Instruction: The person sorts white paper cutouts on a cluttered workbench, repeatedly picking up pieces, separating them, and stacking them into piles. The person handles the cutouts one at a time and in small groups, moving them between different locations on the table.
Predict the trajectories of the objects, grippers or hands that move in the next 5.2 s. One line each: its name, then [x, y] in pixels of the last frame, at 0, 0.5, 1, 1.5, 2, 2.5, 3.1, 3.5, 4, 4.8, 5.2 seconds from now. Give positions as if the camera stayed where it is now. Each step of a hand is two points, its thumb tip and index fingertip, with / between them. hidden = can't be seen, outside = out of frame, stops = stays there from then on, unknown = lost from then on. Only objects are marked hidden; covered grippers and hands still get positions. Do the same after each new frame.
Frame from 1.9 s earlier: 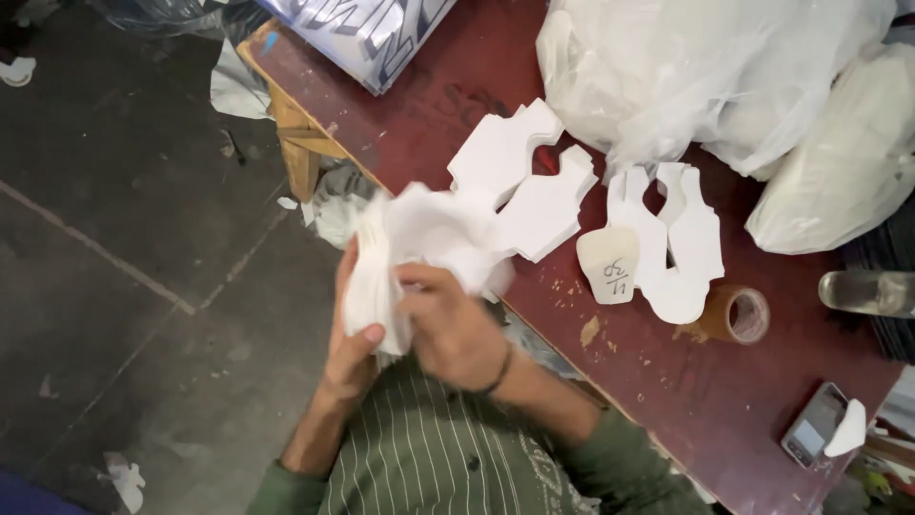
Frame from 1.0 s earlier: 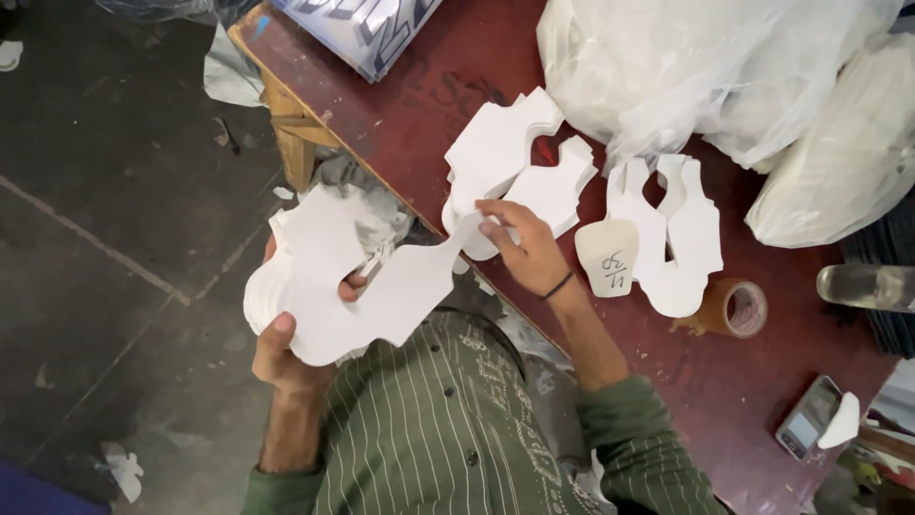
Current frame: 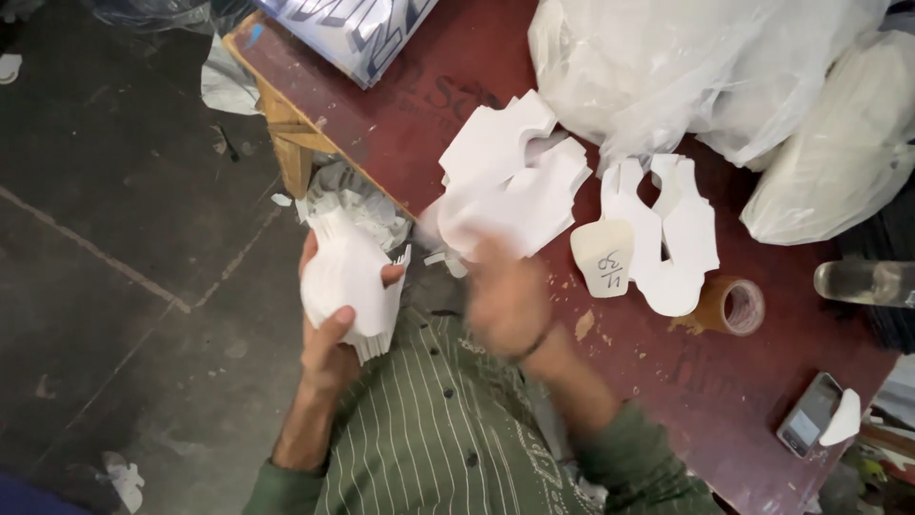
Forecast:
thick stack of white paper cutouts: [350, 283] [303, 281] [329, 286] [351, 277] [348, 270] [322, 269] [335, 281] [355, 281] [333, 274] [357, 295] [317, 285]
left hand: [340, 313]/[317, 226] [288, 313]/[277, 234] [310, 312]/[300, 234] [352, 318]/[332, 235] [337, 308]/[313, 227] [296, 310]/[283, 234] [313, 325]/[313, 241] [341, 323]/[319, 234] [299, 312]/[310, 240] [354, 321]/[328, 240] [324, 327]/[276, 240]
right hand: [495, 239]/[489, 221] [519, 239]/[502, 219] [526, 226]/[512, 205] [418, 291]/[411, 269] [499, 235]/[501, 230] [535, 236]/[518, 219] [463, 251]/[464, 223] [508, 251]/[504, 237] [483, 237]/[478, 212] [443, 261]/[441, 234] [529, 208]/[524, 205]

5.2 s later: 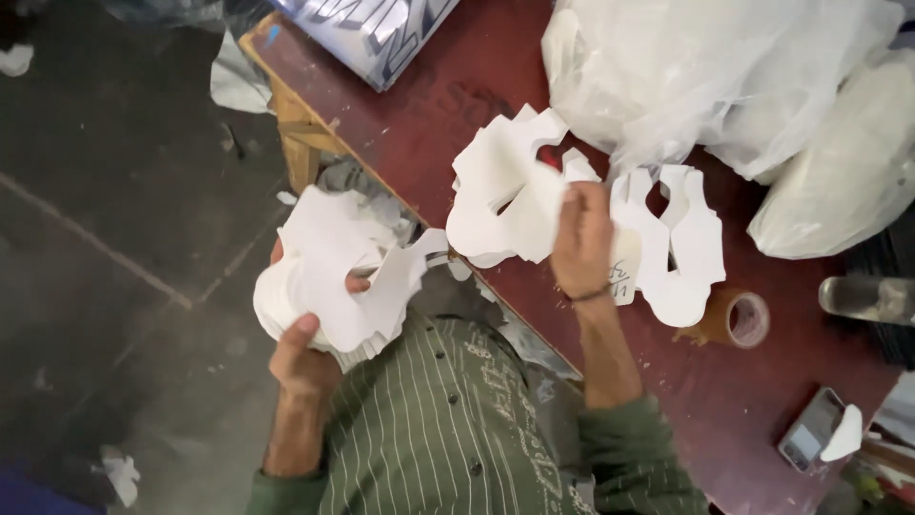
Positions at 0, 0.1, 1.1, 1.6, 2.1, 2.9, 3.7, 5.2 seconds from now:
thick stack of white paper cutouts: [332, 279] [349, 274] [358, 274] [348, 269] [376, 282] [337, 281] [419, 310] [397, 342]
left hand: [337, 319]/[293, 234] [333, 316]/[307, 232] [340, 300]/[307, 232] [337, 320]/[317, 241] [370, 319]/[334, 236] [307, 323]/[287, 236] [418, 363]/[380, 275] [383, 381]/[339, 301]
right hand: [541, 209]/[537, 206] [540, 230]/[535, 220] [482, 280]/[491, 259] [490, 250]/[490, 229] [490, 293]/[490, 286] [606, 251]/[588, 237] [497, 346]/[486, 322] [552, 249]/[554, 235]

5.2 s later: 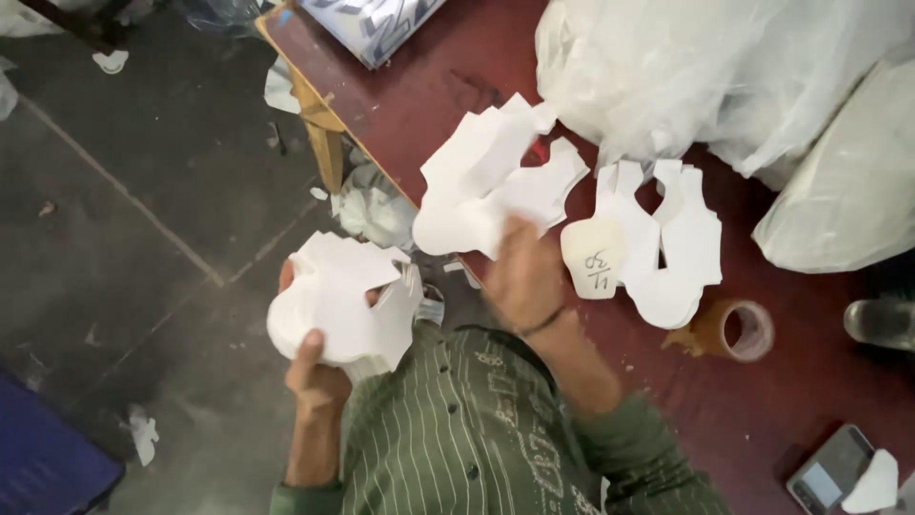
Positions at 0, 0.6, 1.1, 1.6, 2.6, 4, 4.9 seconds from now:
thick stack of white paper cutouts: [343, 305] [307, 306] [361, 304] [377, 275] [364, 300] [334, 302] [347, 301]
left hand: [316, 333]/[297, 263] [284, 331]/[272, 257] [331, 337]/[322, 266] [371, 322]/[324, 253] [347, 334]/[320, 262] [292, 346]/[272, 276] [317, 344]/[308, 268]
right hand: [502, 227]/[505, 214] [503, 228]/[496, 216] [445, 222]/[465, 191] [400, 320]/[385, 289] [418, 261]/[415, 231] [492, 231]/[482, 207] [502, 213]/[493, 193]

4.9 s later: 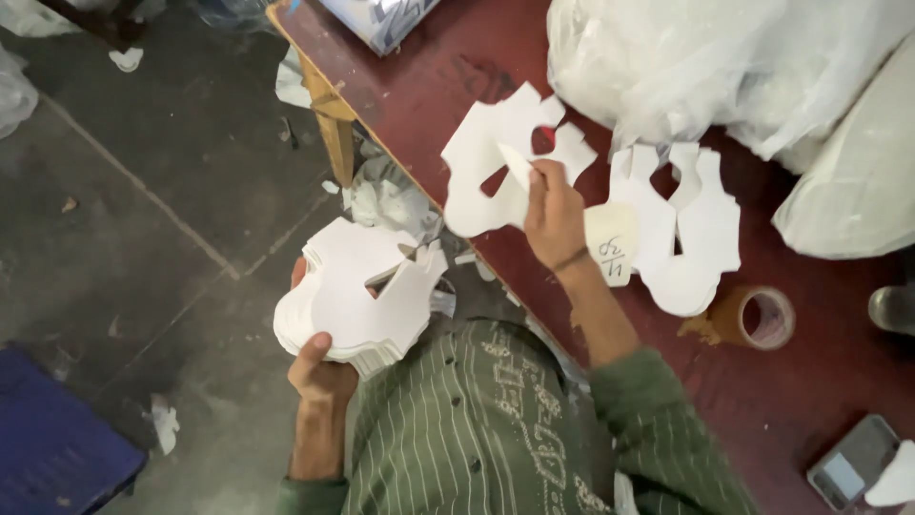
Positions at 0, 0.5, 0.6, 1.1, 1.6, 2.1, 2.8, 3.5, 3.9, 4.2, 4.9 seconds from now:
thick stack of white paper cutouts: [355, 296] [364, 290] [362, 296] [352, 291] [382, 262] [437, 336] [544, 265] [481, 193] [574, 314] [647, 390] [717, 393]
left hand: [325, 338]/[315, 264] [333, 328]/[316, 262] [321, 330]/[311, 266] [302, 322]/[293, 258] [365, 330]/[328, 249] [406, 424]/[462, 266] [479, 201]/[478, 141] [455, 153]/[460, 134] [558, 240]/[571, 211] [651, 368]/[618, 349] [676, 448]/[677, 340]
right hand: [509, 208]/[500, 188] [418, 262]/[419, 235] [455, 236]/[459, 207] [470, 243]/[463, 200] [382, 322]/[368, 302] [472, 323]/[426, 257] [595, 257]/[637, 182] [510, 227]/[553, 185] [626, 370]/[663, 317] [666, 411]/[675, 394] [694, 420]/[785, 387]

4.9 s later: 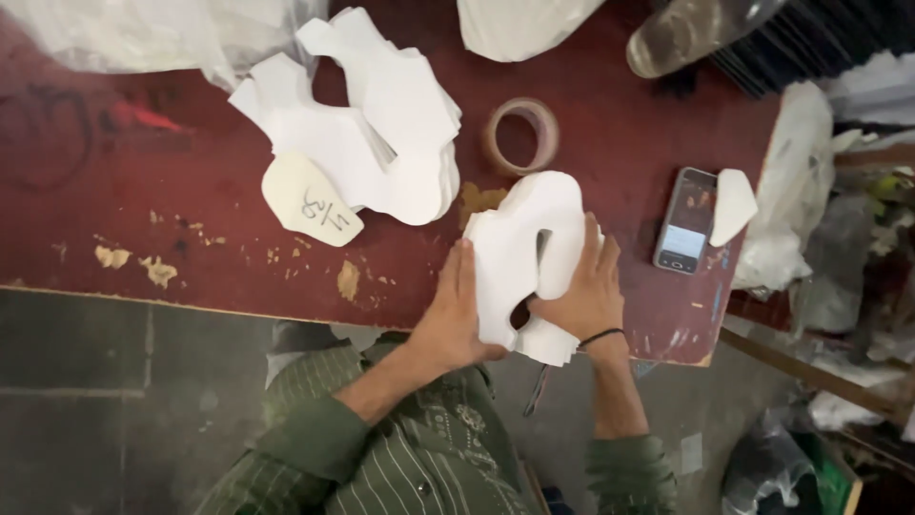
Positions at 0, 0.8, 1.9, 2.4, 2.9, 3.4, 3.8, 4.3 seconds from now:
thick stack of white paper cutouts: [532, 265] [560, 270] stops
stack of white paper cutouts: [357, 122] [374, 110] [186, 200] [228, 220] stops
cream label marked 11/30: [310, 199] [181, 213] outside stops
thin bunch of white paper cutouts: hidden hidden hidden hidden [177, 335] outside outside outside
left hand: [511, 351]/[461, 241] [267, 282]/[195, 217] [66, 364]/[3, 345] [168, 363]/[163, 322] [138, 429]/[148, 386] outside outside/[33, 411] outside
right hand: [528, 301]/[593, 215] [397, 156]/[469, 127] [138, 313]/[131, 277] [221, 337]/[220, 286] [195, 361]/[184, 343] [225, 323]/[194, 300] [83, 473]/[53, 443] [192, 334]/[188, 295]

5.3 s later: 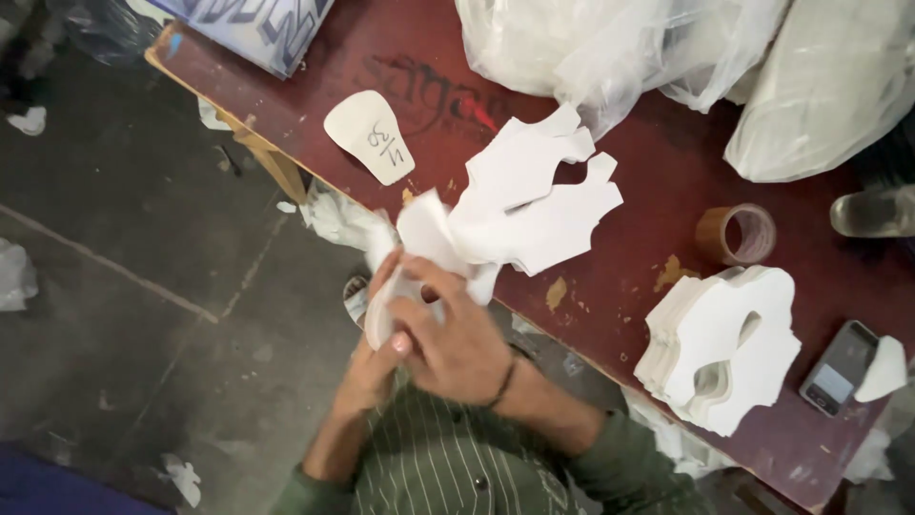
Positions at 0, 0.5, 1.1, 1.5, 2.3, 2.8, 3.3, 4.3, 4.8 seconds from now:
thin bunch of white paper cutouts: [407, 279] [314, 332] [378, 297] [299, 286] [301, 317] [288, 320] [344, 307] [401, 314] [388, 303]
left hand: [387, 342]/[382, 256] [307, 355]/[304, 276] [371, 318]/[382, 257] [268, 337]/[266, 256] [306, 338]/[292, 257] [276, 351]/[251, 266] [326, 333]/[304, 260] [394, 352]/[382, 274] [357, 343]/[351, 274]
right hand: [441, 320]/[433, 303] [488, 238]/[483, 219] [517, 262]/[514, 252] [500, 251]/[488, 221] [588, 254]/[579, 241] [527, 254]/[539, 223] [447, 310]/[436, 272] [422, 323]/[431, 318] [420, 331]/[412, 285]

